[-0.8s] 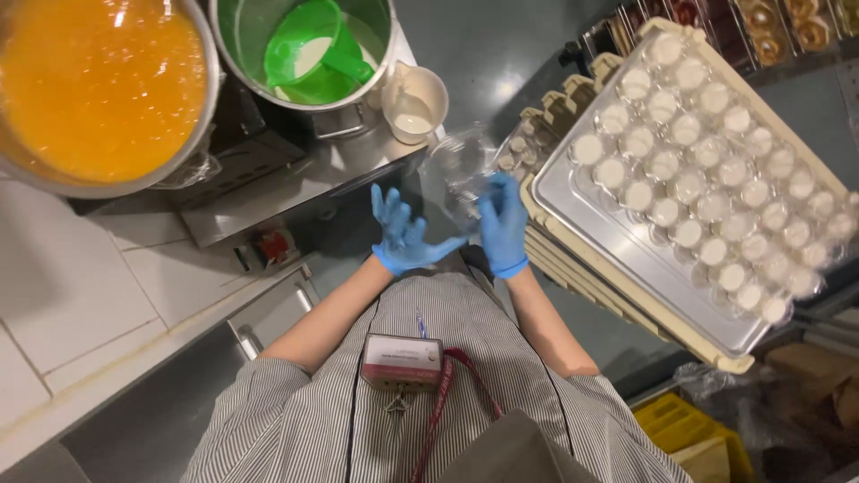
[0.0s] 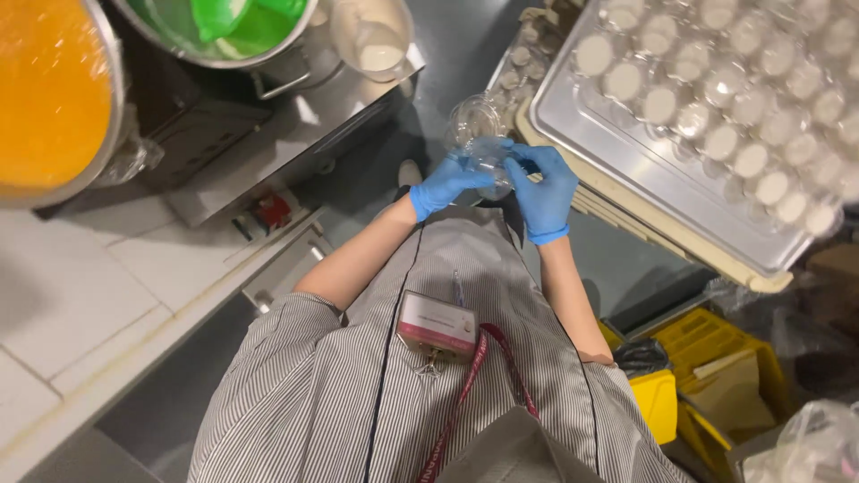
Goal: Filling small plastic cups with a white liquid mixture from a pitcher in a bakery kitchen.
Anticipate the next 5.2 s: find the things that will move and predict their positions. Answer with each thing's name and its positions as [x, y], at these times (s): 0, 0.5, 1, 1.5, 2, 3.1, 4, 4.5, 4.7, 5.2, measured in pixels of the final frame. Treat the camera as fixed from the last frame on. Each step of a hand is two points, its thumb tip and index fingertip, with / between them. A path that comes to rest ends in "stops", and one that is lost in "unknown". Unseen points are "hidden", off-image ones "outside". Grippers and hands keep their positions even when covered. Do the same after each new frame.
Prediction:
stack of clear plastic cups: [481, 138] [305, 168] [304, 168] [401, 161] [406, 176] [526, 126] [526, 131] [542, 139] [530, 150] [550, 154]
clear plastic cup: hidden hidden [260, 159] [482, 150] [607, 86] [675, 23] stops
clear plastic cup: hidden hidden hidden hidden hidden hidden [597, 107] [579, 105] stops
clear plastic cup: hidden hidden hidden hidden hidden hidden hidden [565, 145] [591, 136] [564, 141]
left hand: [492, 178]/[504, 144] [342, 193]/[337, 159] [334, 192]/[320, 150] [399, 184]/[381, 114] [413, 182]/[406, 167] [546, 123]/[546, 117] [542, 108]/[546, 116] [557, 118]/[564, 116] [538, 109]/[551, 121] [565, 130]/[571, 126]
right hand: [510, 162]/[516, 149] [340, 172]/[340, 161] [401, 157]/[402, 146] [531, 150]/[537, 144] [601, 101]/[607, 100] [555, 139]/[561, 134] [586, 130]/[599, 117] [576, 143]/[579, 138] [614, 133]/[621, 131] [578, 156]/[582, 145]

